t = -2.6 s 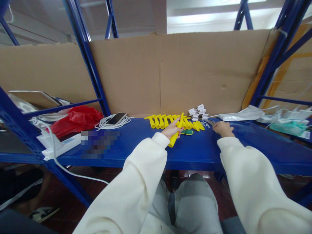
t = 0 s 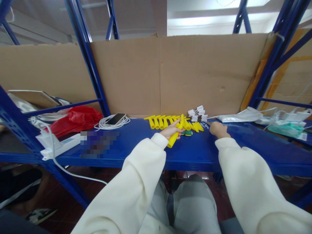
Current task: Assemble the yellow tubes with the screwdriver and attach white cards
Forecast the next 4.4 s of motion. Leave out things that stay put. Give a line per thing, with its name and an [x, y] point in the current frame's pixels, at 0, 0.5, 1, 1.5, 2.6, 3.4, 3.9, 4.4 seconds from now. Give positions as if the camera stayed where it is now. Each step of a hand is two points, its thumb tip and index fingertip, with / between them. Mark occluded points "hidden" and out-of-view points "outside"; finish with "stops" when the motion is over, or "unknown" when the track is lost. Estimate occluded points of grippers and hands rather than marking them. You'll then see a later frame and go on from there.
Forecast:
green and yellow screwdriver: [187, 133] [187, 133] [187, 133] [187, 133] [190, 122] [195, 116] stops
right hand: [208, 126]/[208, 125] [183, 117]/[184, 119] [183, 119]/[186, 121] [183, 119]/[187, 118] [189, 117]/[193, 121] [200, 108]/[202, 114] stops

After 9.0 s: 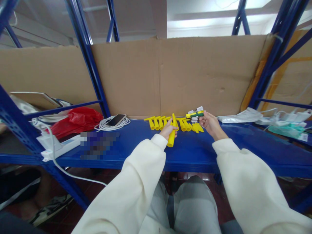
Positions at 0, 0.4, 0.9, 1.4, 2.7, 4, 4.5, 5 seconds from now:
green and yellow screwdriver: [193, 114] [194, 115] [194, 114] [195, 115] [192, 114] [196, 117] [190, 127] [188, 133]
right hand: [201, 107]/[203, 114] [200, 108]/[203, 114] [201, 108]/[204, 113] [202, 107]/[206, 114] [199, 109]/[201, 113] [202, 111]/[203, 115] [193, 122]/[192, 124] [198, 127]/[199, 130]

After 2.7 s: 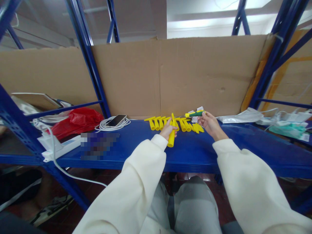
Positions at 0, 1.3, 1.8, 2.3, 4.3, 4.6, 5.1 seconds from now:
green and yellow screwdriver: [193, 114] [196, 117] [190, 127] [188, 134] stops
right hand: [199, 109]/[202, 113] [203, 111]/[204, 115] [193, 122]/[192, 124] [198, 128]/[199, 131] [206, 126]/[203, 126] [205, 122]/[202, 121] [199, 110]/[202, 107]

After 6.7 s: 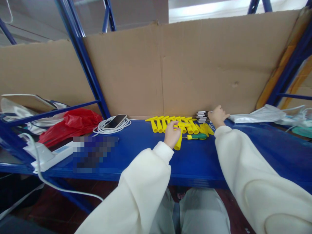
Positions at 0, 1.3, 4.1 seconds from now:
yellow plastic tube handle: [179, 138] hidden [192, 136]
white and black card: [210, 114] [205, 107] [183, 117]
right hand: [210, 112]/[216, 108] [207, 110]/[215, 110] [189, 121]/[195, 120]

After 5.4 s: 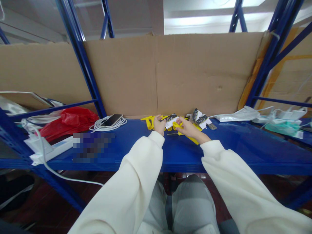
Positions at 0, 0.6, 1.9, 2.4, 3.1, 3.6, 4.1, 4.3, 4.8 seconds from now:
yellow plastic tube handle: [186, 133] [195, 129] [268, 133] [266, 133] stops
white and black card: [171, 121] [179, 113] [243, 123] stops
yellow plastic tube handle: [148, 123] [148, 123] [148, 123] [148, 123] [148, 121] [147, 121] [146, 111] [146, 106] [158, 107]
left hand: [165, 120]/[161, 115] [163, 116]/[160, 114] [173, 123]/[171, 119] [167, 122]/[168, 119] [154, 124]/[149, 122] [150, 124]/[145, 120] unknown
right hand: [175, 128]/[175, 123] [185, 123]/[178, 121] [245, 128]/[241, 127] unknown

